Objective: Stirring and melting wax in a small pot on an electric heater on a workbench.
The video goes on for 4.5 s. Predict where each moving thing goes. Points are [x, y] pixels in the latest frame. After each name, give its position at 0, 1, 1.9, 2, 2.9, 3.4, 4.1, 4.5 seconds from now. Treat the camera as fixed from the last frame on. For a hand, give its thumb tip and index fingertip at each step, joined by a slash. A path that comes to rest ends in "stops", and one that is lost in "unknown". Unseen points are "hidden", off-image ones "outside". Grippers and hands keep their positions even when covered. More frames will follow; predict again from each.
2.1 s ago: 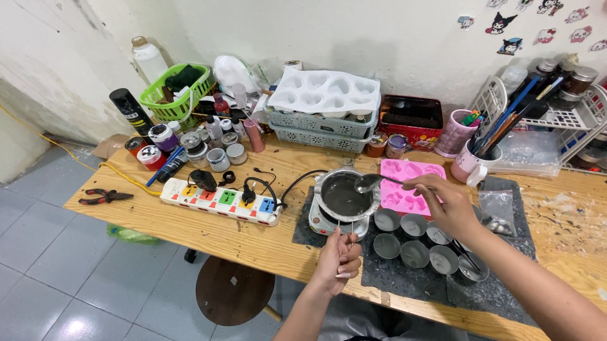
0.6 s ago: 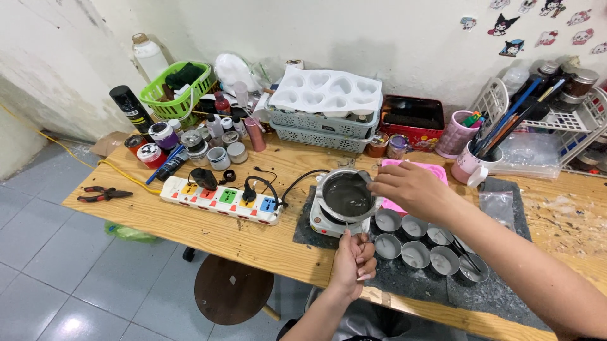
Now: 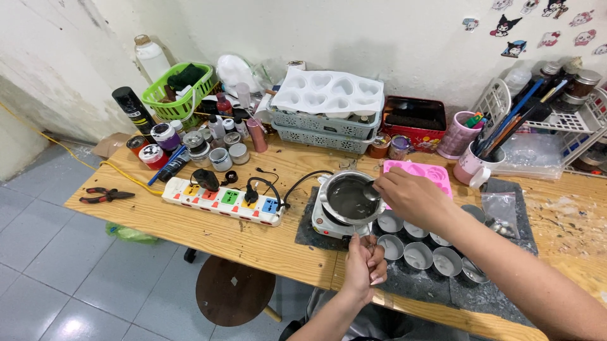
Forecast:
metal spoon: [374, 191] [359, 181] [355, 181] [348, 184] [347, 196] [356, 181] [364, 180] [352, 194]
left hand: [353, 234]/[375, 245] [344, 229]/[362, 243] [307, 224]/[319, 211] [304, 221]/[317, 210] [294, 193]/[313, 192] [296, 187]/[313, 184] [297, 187]/[315, 184] [301, 187]/[315, 184]
right hand: [379, 196]/[379, 188] [371, 189]/[367, 180] [360, 187]/[358, 181] [359, 189]/[355, 183] [362, 201]/[356, 195] [364, 188]/[364, 181] [371, 188]/[371, 182] [365, 202]/[360, 195]

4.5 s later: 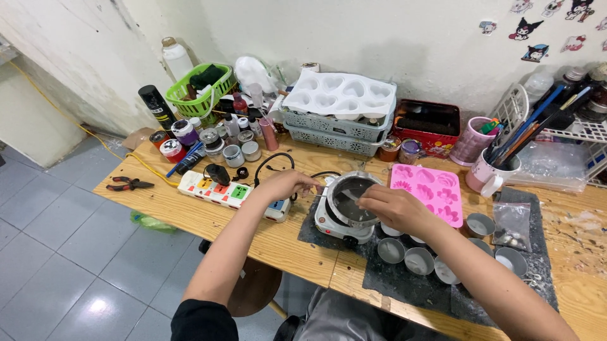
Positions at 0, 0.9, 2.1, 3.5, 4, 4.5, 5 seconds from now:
metal spoon: [354, 198] [376, 189] [369, 188] [379, 198] [384, 201] [391, 201] [379, 193]
left hand: [306, 188]/[320, 186] [307, 204]/[319, 198] [363, 235]/[387, 249] [380, 238]/[408, 248] [386, 238]/[413, 248] [385, 234]/[412, 246] [370, 236]/[392, 250]
right hand: [367, 206]/[361, 200] [387, 199]/[383, 192] [392, 196]/[374, 189] [410, 210]/[390, 201] [414, 216]/[393, 204] [393, 199]/[392, 200] [396, 199]/[391, 190]

